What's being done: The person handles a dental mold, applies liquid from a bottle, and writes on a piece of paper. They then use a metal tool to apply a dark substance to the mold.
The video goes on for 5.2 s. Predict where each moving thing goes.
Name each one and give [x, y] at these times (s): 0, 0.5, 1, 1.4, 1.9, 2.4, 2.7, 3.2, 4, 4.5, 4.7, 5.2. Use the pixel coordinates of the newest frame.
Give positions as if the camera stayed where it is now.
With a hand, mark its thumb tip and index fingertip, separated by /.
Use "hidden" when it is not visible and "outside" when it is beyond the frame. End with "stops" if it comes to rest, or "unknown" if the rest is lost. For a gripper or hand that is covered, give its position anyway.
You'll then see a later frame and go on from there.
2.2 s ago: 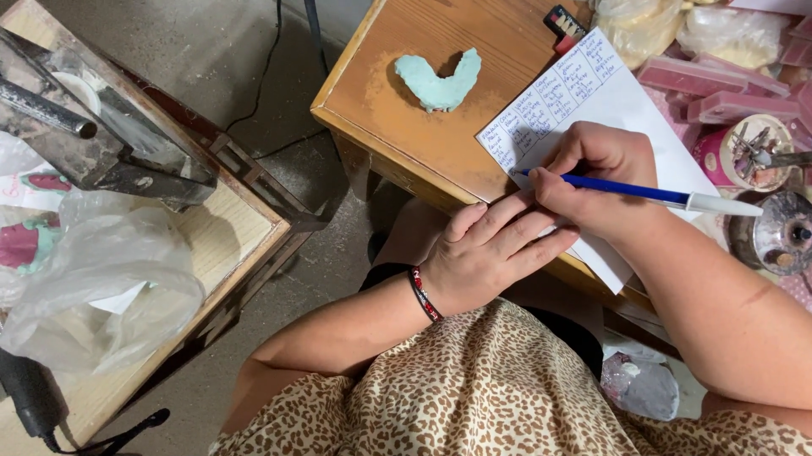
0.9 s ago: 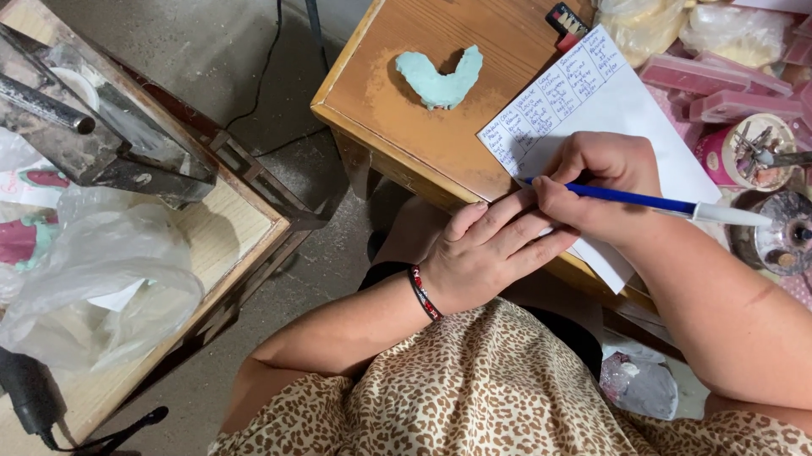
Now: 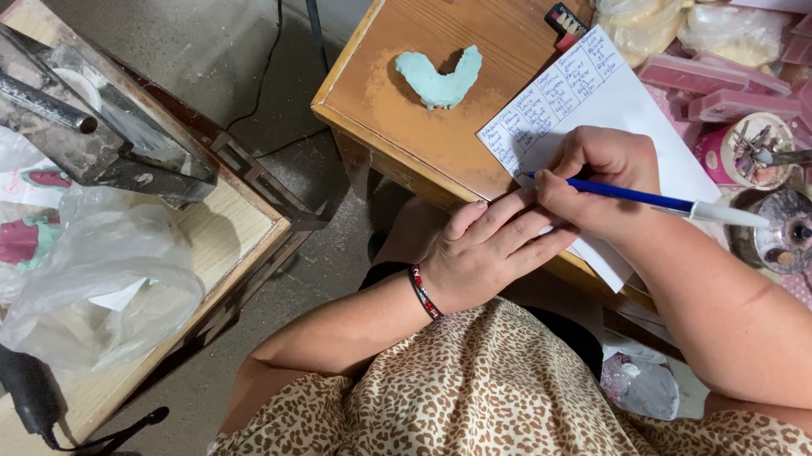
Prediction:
blue pen with white cap: [644, 198] [649, 186] [651, 203] [651, 202] [651, 201] [653, 202] [652, 201] [656, 205] [656, 202] [673, 195] [663, 206] [659, 210]
left hand: [552, 245]/[577, 227] [549, 240]/[575, 229] [545, 241]/[574, 231] [545, 242]/[573, 231] [544, 241]/[576, 229] [543, 239]/[577, 228] [545, 239]/[577, 228] [547, 241]/[575, 232] [551, 245]/[576, 229] [551, 258]/[584, 244] stops
right hand: [537, 171]/[558, 185] [540, 167]/[561, 165] [541, 183]/[558, 199] [543, 183]/[558, 198] [547, 181]/[561, 194] [546, 177]/[566, 192] [546, 176]/[565, 191] [545, 185]/[564, 202] [551, 179]/[567, 194] [557, 190]/[573, 187] [555, 189]/[567, 203] [558, 189]/[567, 203]

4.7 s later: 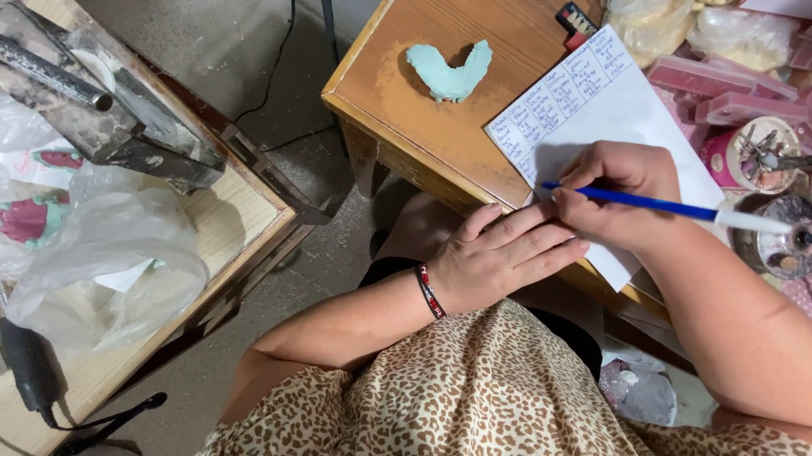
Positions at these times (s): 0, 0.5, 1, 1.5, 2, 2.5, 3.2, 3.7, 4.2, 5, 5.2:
right hand: [560, 187]/[571, 201] [562, 188]/[571, 201] [565, 191]/[576, 204] [560, 193]/[574, 209] [563, 192]/[576, 208] [568, 188]/[575, 203] [568, 187]/[580, 199] [562, 199]/[580, 214] stops

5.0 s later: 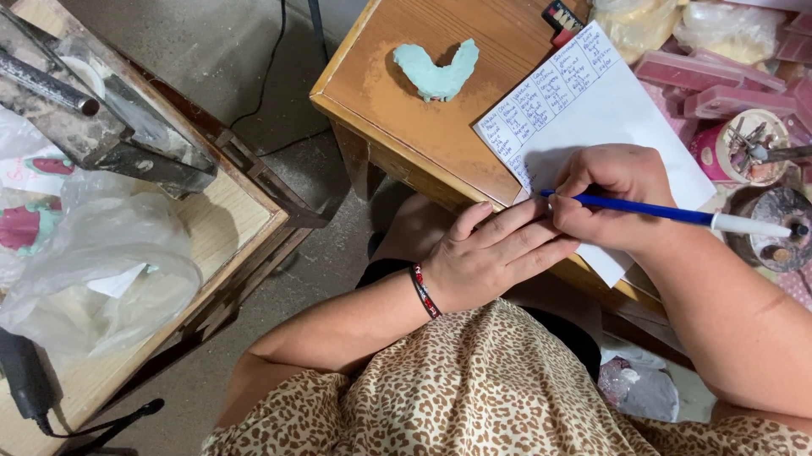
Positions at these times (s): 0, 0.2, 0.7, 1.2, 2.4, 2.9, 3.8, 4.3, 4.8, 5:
blue pen with white cap: [665, 212] [662, 210] [665, 210] [663, 211] [675, 185] [715, 209] outside outside stops
white paper sheet with handwriting: [596, 143] [598, 143] [597, 142] [597, 142] [602, 145] [608, 158] outside outside outside outside
left hand: [550, 253]/[579, 238] [551, 253]/[579, 238] [550, 252]/[579, 237] [551, 253]/[579, 237] [550, 260]/[585, 243] [562, 257]/[590, 246] [645, 381]/[666, 372] outside [631, 376]/[669, 366] [572, 325]/[604, 310]
right hand: [550, 196]/[572, 209] [558, 190]/[571, 205] [556, 190]/[572, 204] [561, 186]/[575, 201] [563, 172]/[580, 182] [606, 175]/[620, 175] outside outside outside outside

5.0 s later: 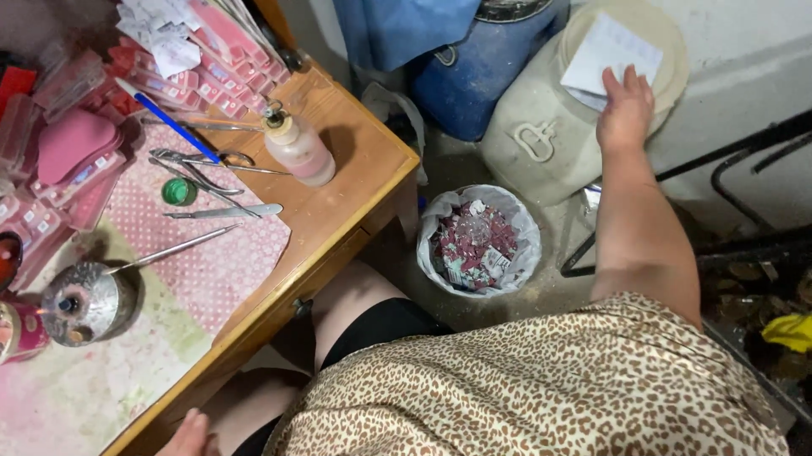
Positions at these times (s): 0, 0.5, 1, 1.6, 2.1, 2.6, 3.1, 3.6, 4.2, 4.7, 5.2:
white paper sheet with handwriting: [613, 57] [593, 86] hidden hidden hidden hidden hidden hidden hidden hidden hidden
thin metal wax spatula: [171, 248] [171, 248] [171, 248] [171, 248] [171, 248] [210, 250] [125, 305] [111, 280] [124, 277] [101, 275] [80, 255]
left hand: [219, 437]/[206, 407] outside outside outside outside outside outside outside outside outside outside
right hand: [618, 101]/[606, 67] [523, 160]/[514, 145] [271, 431]/[255, 382] outside/[124, 445] [105, 425]/[123, 412] [221, 250]/[221, 254] [103, 328]/[85, 306] [82, 283]/[95, 281] [107, 276]/[107, 277] [79, 272]/[85, 272] [39, 260]/[65, 252]

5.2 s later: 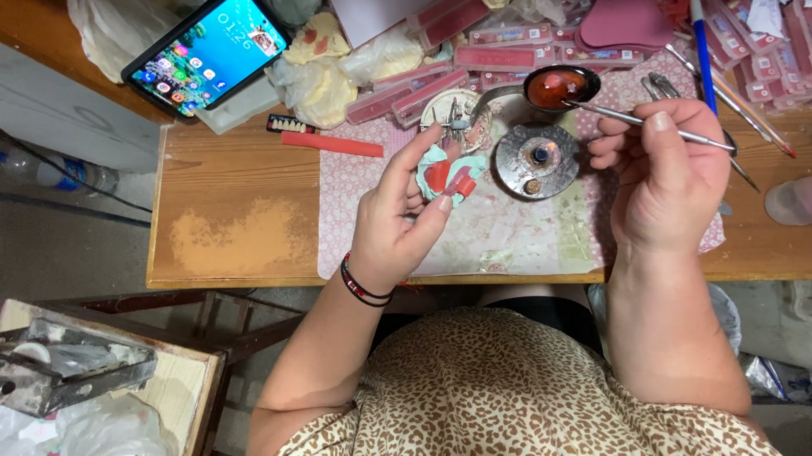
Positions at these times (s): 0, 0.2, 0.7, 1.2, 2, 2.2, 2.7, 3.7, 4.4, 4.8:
thin metal wax spatula: [647, 124] [643, 137] [539, 203] [541, 203] [621, 174] [624, 174] [631, 175] [627, 175] [627, 176] [622, 188]
left hand: [444, 199]/[433, 133] [445, 201]/[438, 135] [450, 198]/[445, 141] [447, 197]/[437, 137] [434, 188]/[419, 127] [429, 184]/[417, 125] [433, 185]/[420, 126] [436, 188]/[426, 129] [438, 189]/[428, 130] [443, 193]/[432, 133]
right hand: [657, 112]/[645, 114] [656, 130]/[643, 131] [540, 207]/[526, 194] [542, 209]/[530, 197] [617, 161]/[611, 159] [621, 163]/[616, 160] [628, 164]/[621, 161] [627, 164]/[620, 162] [625, 165]/[619, 162] [608, 176]/[599, 171]

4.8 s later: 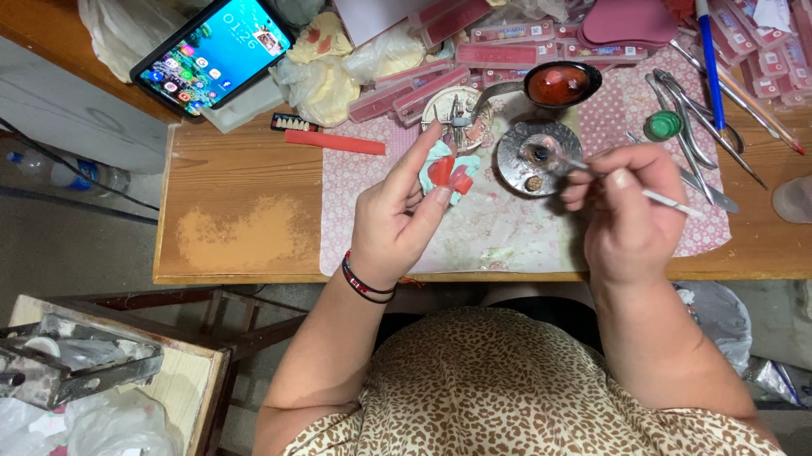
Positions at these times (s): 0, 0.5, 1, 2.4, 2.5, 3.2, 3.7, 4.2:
thin metal wax spatula: [622, 184] [535, 219] [533, 215] [537, 222] [541, 214] [540, 221] [536, 212] [535, 213]
right hand: [608, 172]/[599, 167] [530, 222]/[515, 210] [525, 217]/[510, 208] [531, 225]/[515, 215] [534, 219]/[517, 209] [530, 225]/[517, 216] [526, 219]/[515, 210] [521, 220]/[510, 209]

